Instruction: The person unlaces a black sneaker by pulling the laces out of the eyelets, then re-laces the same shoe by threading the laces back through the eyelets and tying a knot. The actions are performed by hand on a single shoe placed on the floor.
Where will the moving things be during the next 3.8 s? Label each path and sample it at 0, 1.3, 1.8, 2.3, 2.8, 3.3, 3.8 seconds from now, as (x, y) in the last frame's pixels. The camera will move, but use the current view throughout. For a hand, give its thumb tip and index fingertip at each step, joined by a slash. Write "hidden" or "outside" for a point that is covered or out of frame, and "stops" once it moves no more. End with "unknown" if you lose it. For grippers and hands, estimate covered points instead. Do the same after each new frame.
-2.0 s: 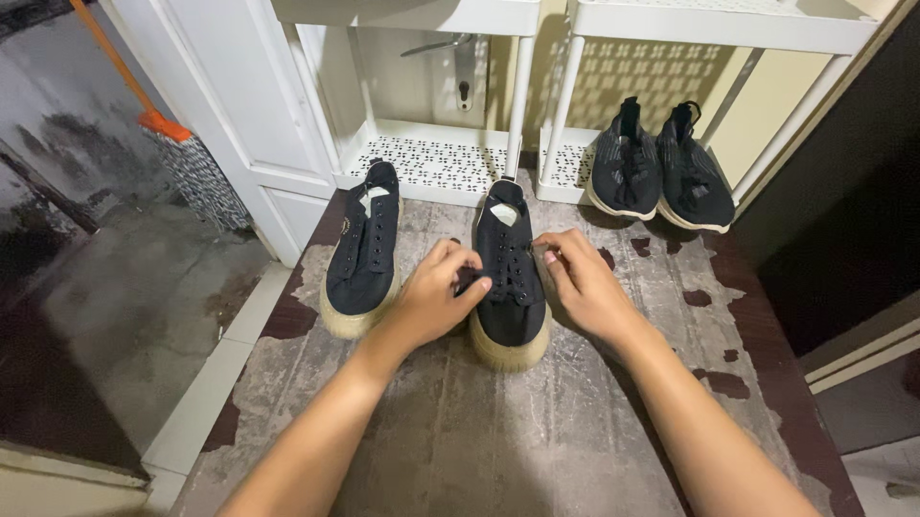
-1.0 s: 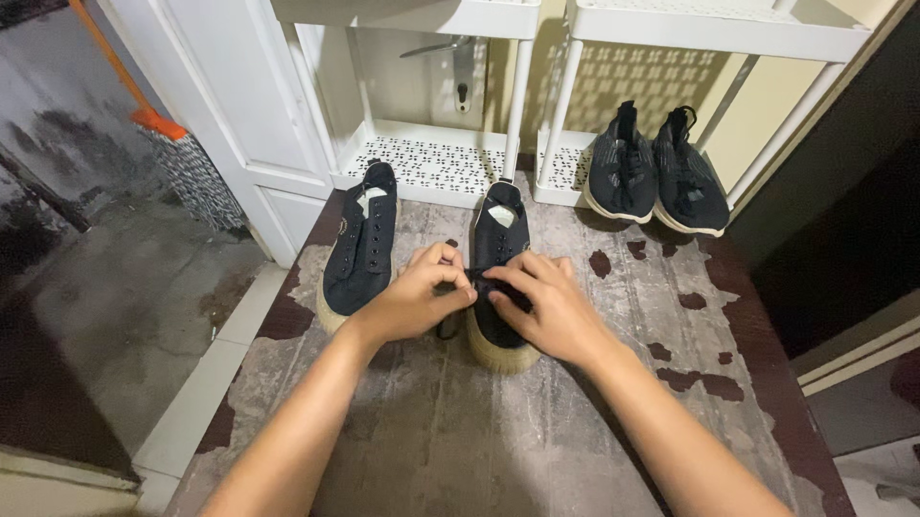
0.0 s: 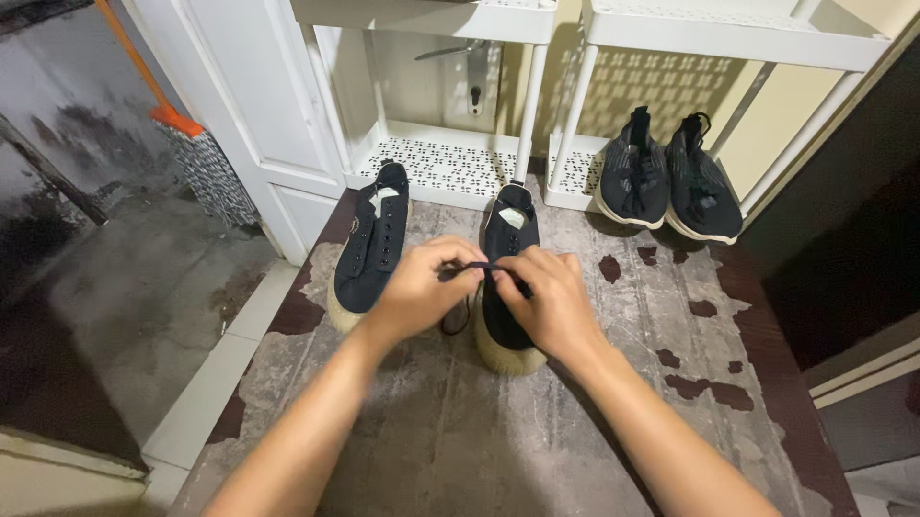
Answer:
black shoelace: (484, 267) (482, 271) (484, 281) (477, 279) (520, 265) (532, 271) (534, 277)
left hand: (477, 275)/(479, 269) (395, 208)/(397, 182) (374, 182)/(373, 170) (411, 158)/(410, 146) (521, 224)/(522, 217) (525, 262)/(526, 259) (527, 276)/(526, 272)
right hand: (497, 281)/(499, 266) (529, 269)/(535, 263) (527, 276)/(522, 250) (536, 241)/(533, 224) (535, 244)/(550, 235) (549, 250)/(550, 231) (549, 251)/(549, 234)

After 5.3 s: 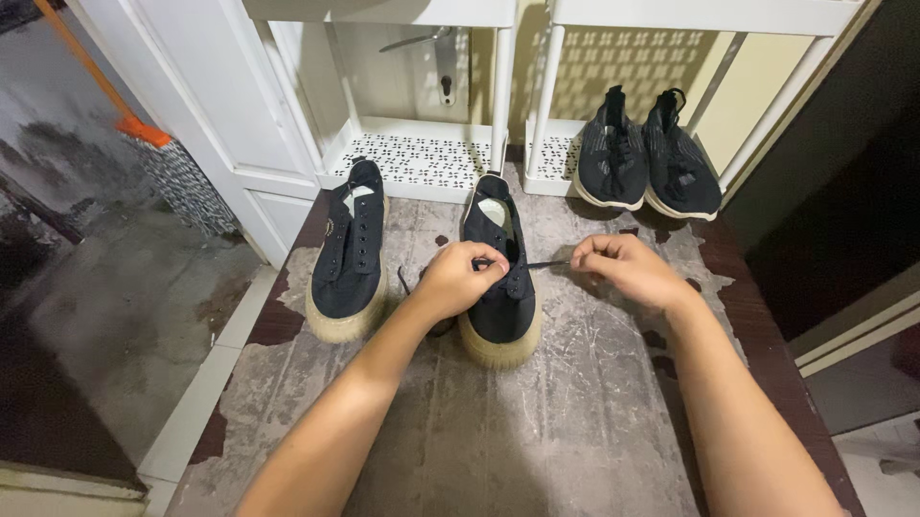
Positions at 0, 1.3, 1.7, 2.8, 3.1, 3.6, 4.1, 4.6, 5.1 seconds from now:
left hand: (505, 269)/(504, 266) (502, 271)/(499, 268) (503, 269)/(501, 267) (503, 269)/(502, 267) (501, 271)/(500, 268) (501, 271)/(499, 268) (504, 272)/(502, 269) (503, 271)/(502, 271) (486, 252)/(496, 251)
right hand: (581, 263)/(574, 268) (521, 270)/(528, 266) (551, 254)/(543, 266) (647, 236)/(635, 240) (578, 253)/(577, 246) (520, 270)/(529, 269) (563, 249)/(566, 259) (606, 233)/(605, 242) (583, 253)/(578, 253)

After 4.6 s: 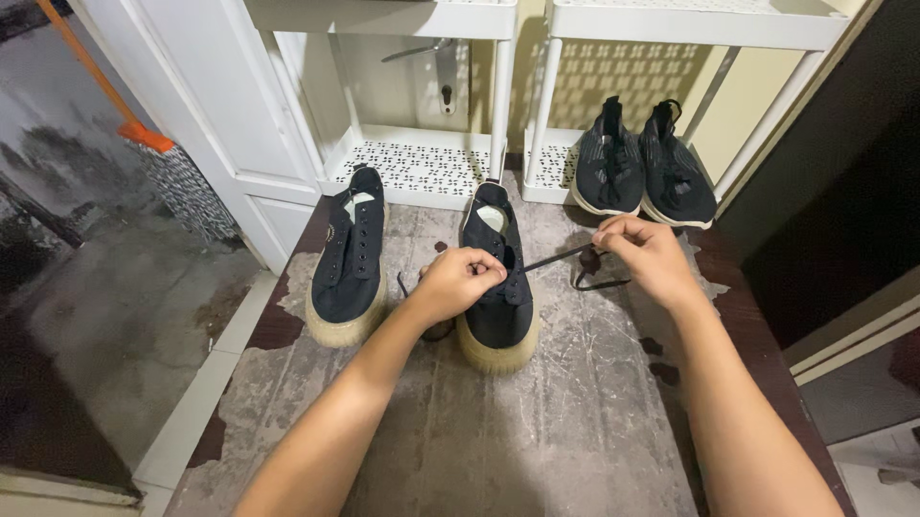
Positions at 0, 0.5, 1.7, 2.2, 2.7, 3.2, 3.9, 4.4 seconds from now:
black shoelace: (532, 266) (523, 269) (501, 280) (502, 282) (520, 269) (546, 252) (525, 242) (521, 260)
left hand: (501, 276)/(501, 276) (485, 257)/(494, 257) (465, 237)/(474, 244) (467, 239)/(479, 218) (473, 279)/(465, 278) (533, 248)/(545, 228) (480, 250)/(478, 269) (487, 266)/(485, 283)
right hand: (602, 240)/(602, 249) (580, 259)/(575, 259) (530, 265)/(526, 271) (531, 272)/(532, 281) (607, 245)/(605, 257) (589, 251)/(579, 258) (660, 212)/(658, 225) (642, 214)/(630, 243)

